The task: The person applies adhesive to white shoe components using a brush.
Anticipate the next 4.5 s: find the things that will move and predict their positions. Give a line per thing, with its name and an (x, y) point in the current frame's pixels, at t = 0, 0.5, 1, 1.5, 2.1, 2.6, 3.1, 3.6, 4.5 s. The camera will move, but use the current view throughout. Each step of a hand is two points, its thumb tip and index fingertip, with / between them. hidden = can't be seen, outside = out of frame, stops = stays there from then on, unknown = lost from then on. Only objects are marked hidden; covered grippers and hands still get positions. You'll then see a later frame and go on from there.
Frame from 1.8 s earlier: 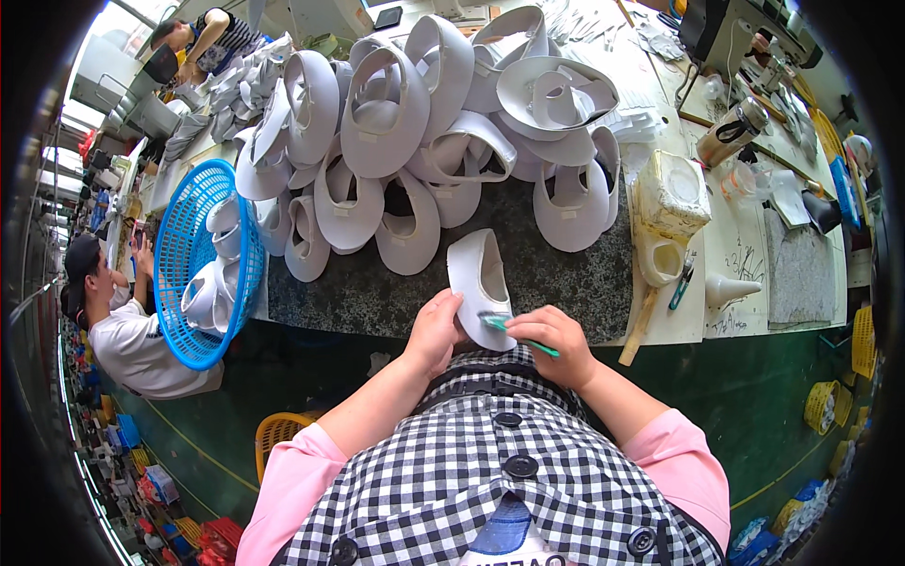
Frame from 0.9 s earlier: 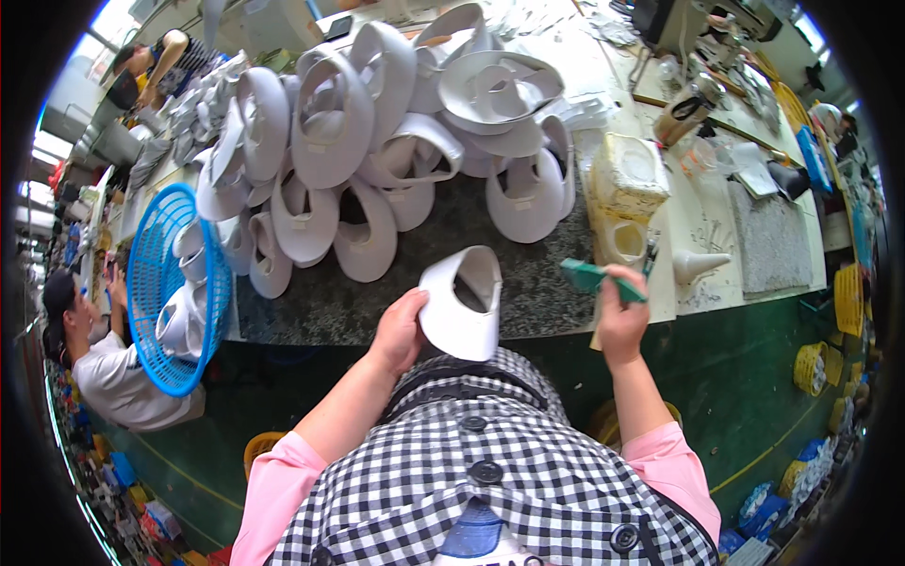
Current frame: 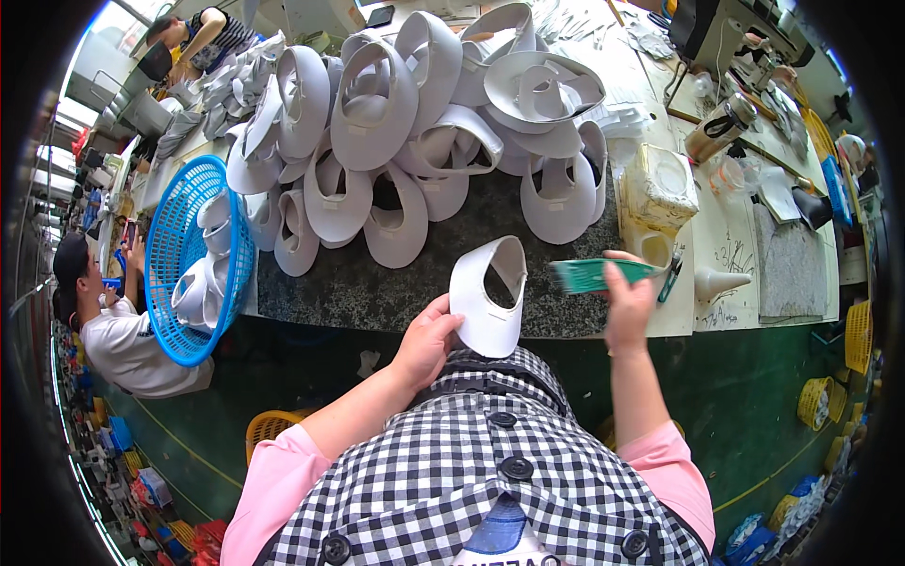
green brush: (600, 273) (513, 300) (501, 276) (483, 318) (556, 307) (679, 264) (657, 275) (531, 275) (530, 311)
white shoe upper: (488, 294) (487, 293) (466, 259) (466, 263) (486, 267) (478, 262) (494, 248) (494, 265) (482, 263)
left hand: (460, 316)/(471, 293) (452, 298)/(477, 288) (420, 284)/(440, 276) (422, 284)/(442, 271) (434, 278)/(451, 273) (438, 291)/(443, 273) (466, 274)/(474, 258) (463, 274)/(483, 261) (450, 263)/(471, 261)
right hand: (610, 264)/(609, 254) (519, 301)/(509, 289) (506, 276)/(505, 262) (495, 323)/(474, 312) (560, 311)/(556, 299) (684, 259)/(689, 251) (665, 267)/(666, 258) (537, 280)/(535, 266) (533, 312)/(521, 304)

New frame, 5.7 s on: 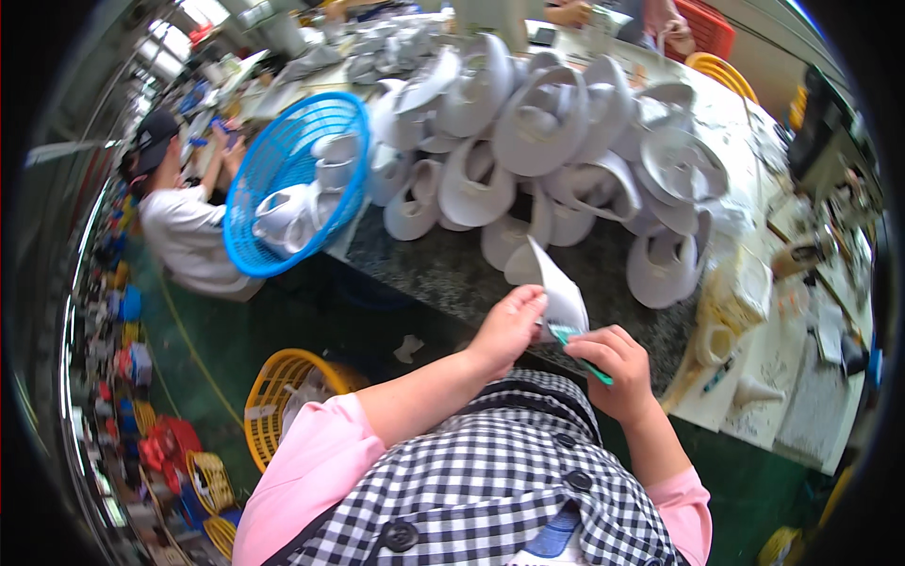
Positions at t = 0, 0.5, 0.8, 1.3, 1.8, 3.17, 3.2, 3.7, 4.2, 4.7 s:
green brush: (580, 354) (569, 297) (550, 287) (525, 283) (527, 300) (633, 372) (637, 379) (640, 385) (619, 340) (641, 342)
white shoe upper: (552, 289) (351, 202) (274, 156) (301, 190) (295, 182) stops
white shoe upper: (413, 201) (413, 201) (413, 201) (413, 201) (413, 201) (575, 307) (580, 314) (609, 312) (593, 323) (557, 283)
left hand: (540, 298)/(551, 295) (319, 218)/(332, 186) (260, 166)/(257, 153) (288, 200)/(292, 196) (363, 176)/(377, 190) (555, 278)/(556, 263) (554, 265)/(556, 262) (602, 297)/(607, 309) (594, 305)/(599, 306) (570, 277)/(572, 277)
right hand: (588, 360)/(579, 346) (575, 300)/(577, 286) (557, 287)/(560, 275) (532, 282)/(537, 271) (530, 301)/(536, 290) (627, 336)/(621, 334) (633, 344)/(627, 342) (618, 376)/(628, 367) (608, 346)/(625, 336) (631, 333)/(632, 330)

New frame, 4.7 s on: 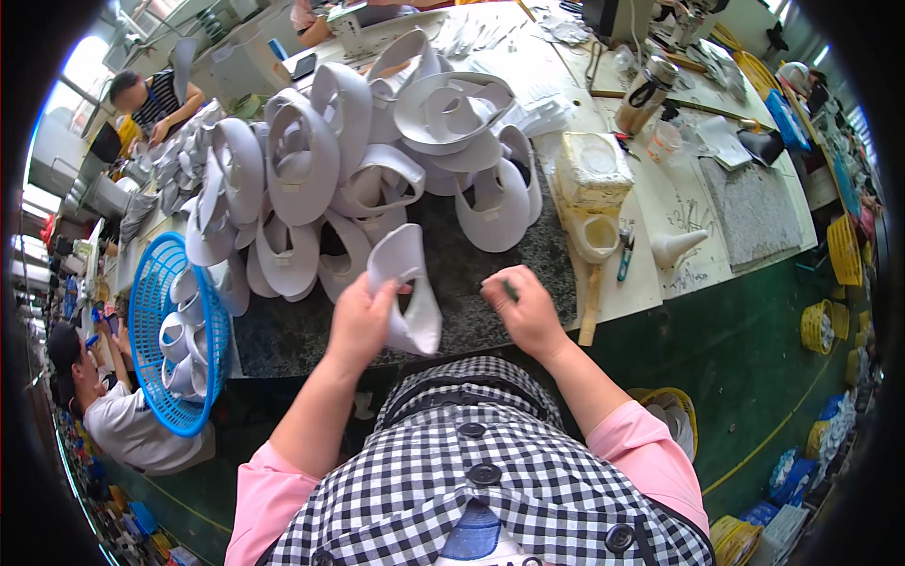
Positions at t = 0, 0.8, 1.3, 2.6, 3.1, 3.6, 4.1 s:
green brush: (509, 290) (611, 231) (512, 274) (456, 299) (452, 307) (495, 302) (505, 287)
white shoe upper: (404, 287) (434, 284) (433, 285) (419, 307) (414, 302) (408, 265) (429, 306)
left hand: (397, 282)/(404, 279) (427, 266)/(433, 270) (422, 267)/(421, 259) (412, 341)/(393, 303) (402, 337)/(391, 320) (394, 317)/(390, 302) (411, 343)/(383, 313)
right hand: (492, 290)/(495, 284) (616, 226)/(621, 219) (519, 269)/(518, 259) (460, 295)/(458, 283) (456, 303)/(455, 291) (496, 291)/(492, 282) (508, 277)/(507, 266)

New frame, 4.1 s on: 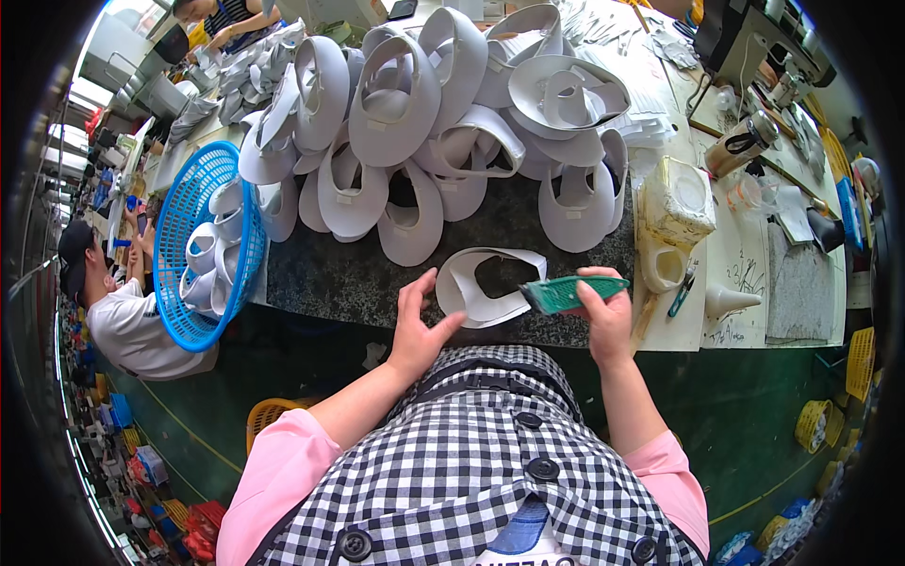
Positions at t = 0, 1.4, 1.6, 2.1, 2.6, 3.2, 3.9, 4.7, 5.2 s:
green brush: (571, 291) (524, 308) (604, 298) (681, 271) (608, 272) (568, 258) (541, 277) (562, 342) (678, 273)
white shoe upper: (488, 286) (489, 287) (490, 284) (481, 273) (503, 270) (508, 295) (506, 268) (513, 292) (511, 290)
left hand: (460, 318)/(439, 280) (445, 294)/(452, 291) (442, 298)/(433, 286) (527, 267)/(525, 266) (517, 277)/(526, 263) (467, 238)/(512, 252) (486, 286)/(493, 281) (482, 280)/(501, 283) (495, 329)/(497, 310)
right hand: (578, 283)/(579, 271) (532, 307)/(518, 298) (604, 302)/(609, 289) (684, 270)/(691, 262) (621, 267)/(623, 254) (568, 268)/(566, 258) (544, 277)/(548, 265) (569, 340)/(566, 331) (685, 268)/(690, 260)

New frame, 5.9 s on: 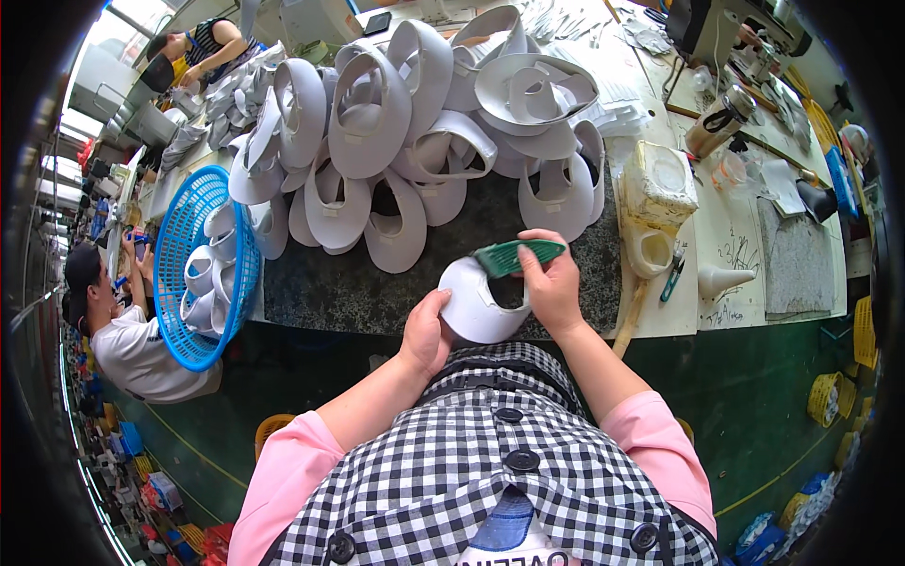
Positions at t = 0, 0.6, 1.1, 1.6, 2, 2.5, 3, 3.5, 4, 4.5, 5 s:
green brush: (516, 256) (502, 331) (500, 272) (508, 286) (659, 269) (678, 255) (523, 264) (537, 291) (543, 316) (552, 343) (536, 309)
white shoe upper: (484, 299) (494, 288) (493, 265) (505, 256) (489, 267) (479, 268) (499, 284) (504, 277) (506, 270) (490, 260) (488, 267)
left hand: (444, 291)/(461, 281) (435, 274)/(463, 274) (450, 287)/(462, 273) (462, 275)/(466, 252) (456, 267)/(458, 243) (443, 272)/(463, 280) (462, 272)/(485, 275) (472, 269)/(492, 270) (486, 271)/(508, 265) (466, 250)/(504, 250) (461, 259)/(497, 252)
right hand: (522, 249)/(522, 238) (513, 326)/(493, 318) (503, 276)/(501, 262) (524, 303)/(507, 288) (656, 273)/(662, 264) (682, 254)/(685, 246) (536, 256)/(537, 242) (540, 295)/(535, 283) (555, 323)/(541, 314) (558, 333)/(548, 329) (546, 316)/(534, 311)

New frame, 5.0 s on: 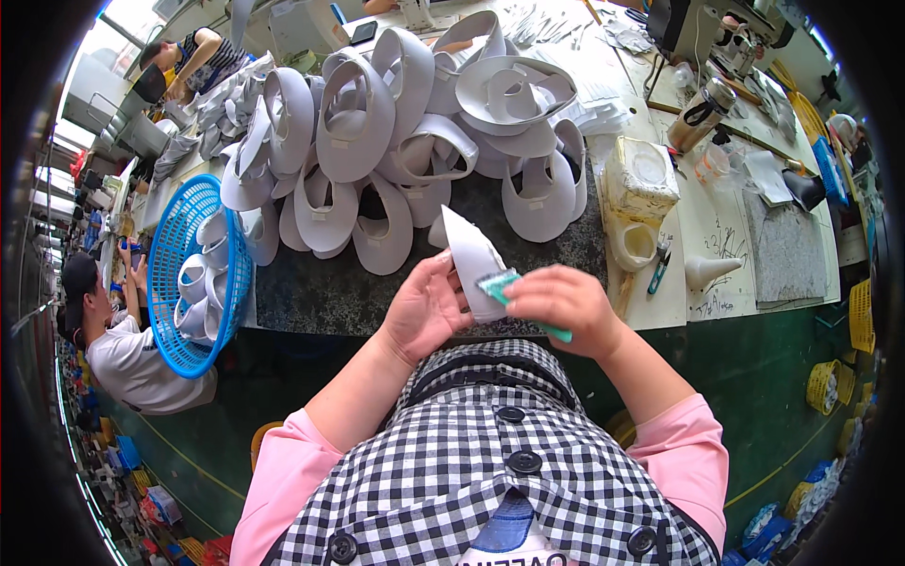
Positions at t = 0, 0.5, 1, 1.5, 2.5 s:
green brush: (520, 301) (554, 282) (516, 272) (483, 261) (380, 285)
white shoe upper: (472, 263) (458, 266) (401, 295) (169, 292) (178, 294)
left hand: (446, 255)/(481, 248) (423, 255)/(454, 241) (398, 303)/(403, 288) (150, 295)/(152, 280) (163, 292)/(163, 291)
right hand: (532, 309)/(518, 302) (546, 285)/(549, 273) (522, 274)/(523, 260) (492, 261)/(493, 246) (386, 287)/(383, 274)

